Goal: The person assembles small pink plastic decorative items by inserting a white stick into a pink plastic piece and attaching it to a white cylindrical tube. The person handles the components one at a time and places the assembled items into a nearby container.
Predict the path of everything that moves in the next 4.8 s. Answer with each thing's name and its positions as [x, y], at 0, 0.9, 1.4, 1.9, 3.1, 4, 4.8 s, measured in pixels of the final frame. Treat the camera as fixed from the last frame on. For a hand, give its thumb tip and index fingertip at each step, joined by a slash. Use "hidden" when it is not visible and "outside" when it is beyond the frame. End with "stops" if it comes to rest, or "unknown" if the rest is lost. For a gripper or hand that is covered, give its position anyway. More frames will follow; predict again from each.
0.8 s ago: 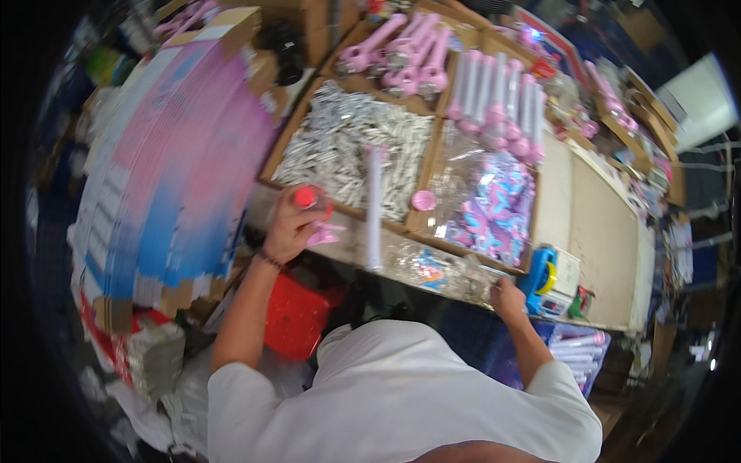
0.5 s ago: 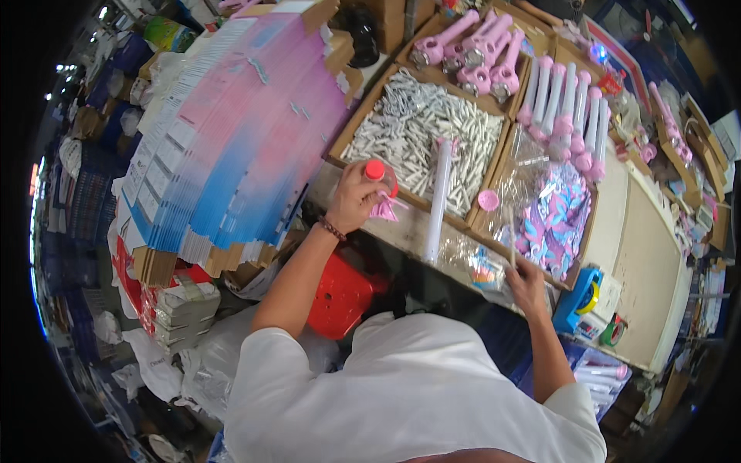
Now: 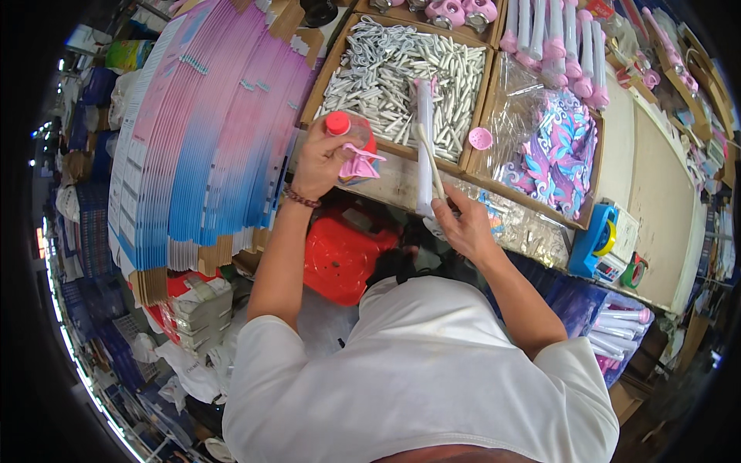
plastic bottle with red cap and label: [353, 145] [416, 290] [444, 306] [432, 314] [353, 153] stops
pink crown-shaped plastic piece: [360, 163] [441, 281] [470, 295] [464, 296] [352, 168] [433, 204] [494, 201]
cream-white stick brush: [432, 166] [482, 255] [491, 280] [482, 284] [532, 234] [476, 198] [516, 253]
white cloth rag: [434, 226] [499, 305] [506, 326] [500, 329] [507, 303] [464, 278] [551, 295]
left hand: [359, 152]/[361, 145] [455, 271]/[451, 270] [484, 292]/[470, 291] [476, 290]/[460, 294] [347, 158]/[350, 149] [432, 212]/[435, 197] [488, 211]/[489, 219]
right hand: [435, 204]/[435, 187] [500, 284]/[488, 275] [504, 304]/[496, 307] [497, 307]/[483, 303] [540, 261]/[517, 252] [473, 244]/[465, 224] [520, 291]/[528, 273]

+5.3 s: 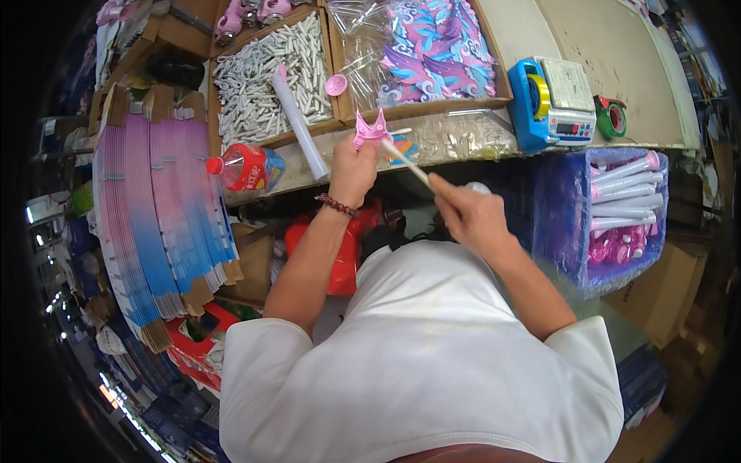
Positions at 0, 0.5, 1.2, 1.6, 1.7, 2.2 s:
pink crown-shaped plastic piece: [370, 130] [363, 132] [360, 139] [347, 143] stops
cream-white stick brush: [408, 163] [401, 154] [390, 153] [378, 161] [371, 142] [370, 150]
white cloth rag: [477, 189] [471, 182] [453, 169] hidden hidden hidden
left hand: [374, 141]/[379, 147] [358, 143]/[362, 149] [350, 149]/[355, 152] [341, 153]/[346, 153] [340, 152]/[345, 152] [336, 151]/[337, 152]
right hand: [440, 201]/[431, 177] [432, 192]/[424, 169] [415, 180]/[409, 157] [406, 194]/[397, 171] [403, 186]/[393, 162] [399, 187]/[391, 165]

